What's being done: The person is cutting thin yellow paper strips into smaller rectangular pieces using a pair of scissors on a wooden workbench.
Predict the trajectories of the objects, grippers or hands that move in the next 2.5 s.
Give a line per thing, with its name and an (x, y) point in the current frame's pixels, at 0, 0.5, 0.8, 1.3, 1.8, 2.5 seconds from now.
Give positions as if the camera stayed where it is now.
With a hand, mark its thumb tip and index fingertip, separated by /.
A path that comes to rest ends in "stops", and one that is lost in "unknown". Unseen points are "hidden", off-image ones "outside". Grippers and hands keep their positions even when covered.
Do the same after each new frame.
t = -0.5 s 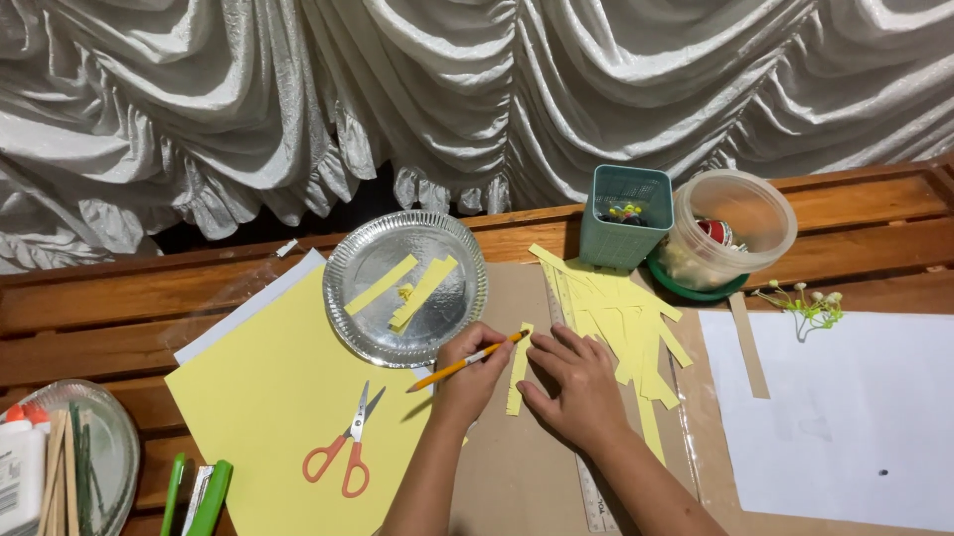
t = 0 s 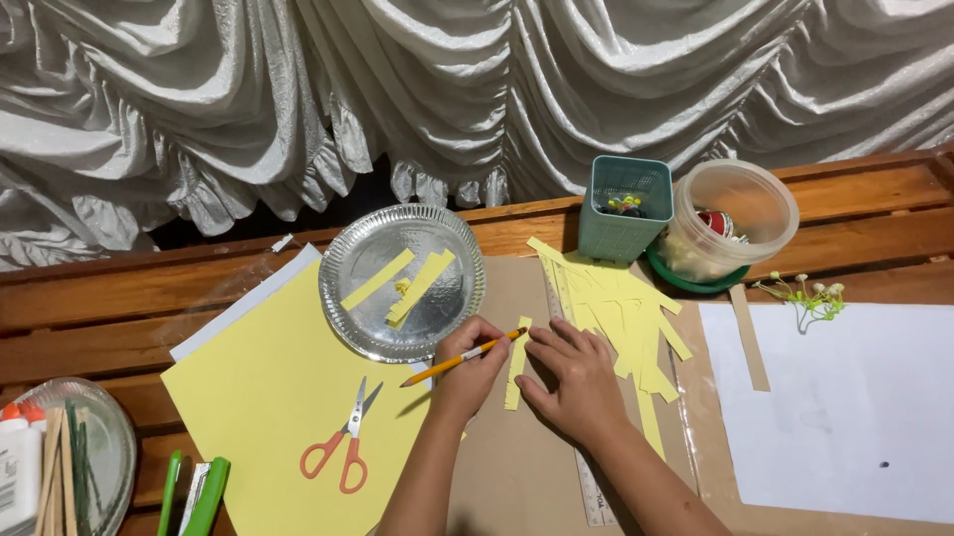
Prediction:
left hand: (505, 341)/(499, 351) (507, 336)/(502, 344) (505, 333)/(501, 342) (511, 337)/(512, 333) (515, 336)/(513, 333) (506, 333)/(501, 331)
right hand: (520, 379)/(526, 347) (520, 379)/(526, 349) (520, 377)/(526, 347) (519, 380)/(525, 349) (520, 378)/(523, 339) (535, 356)/(546, 324)

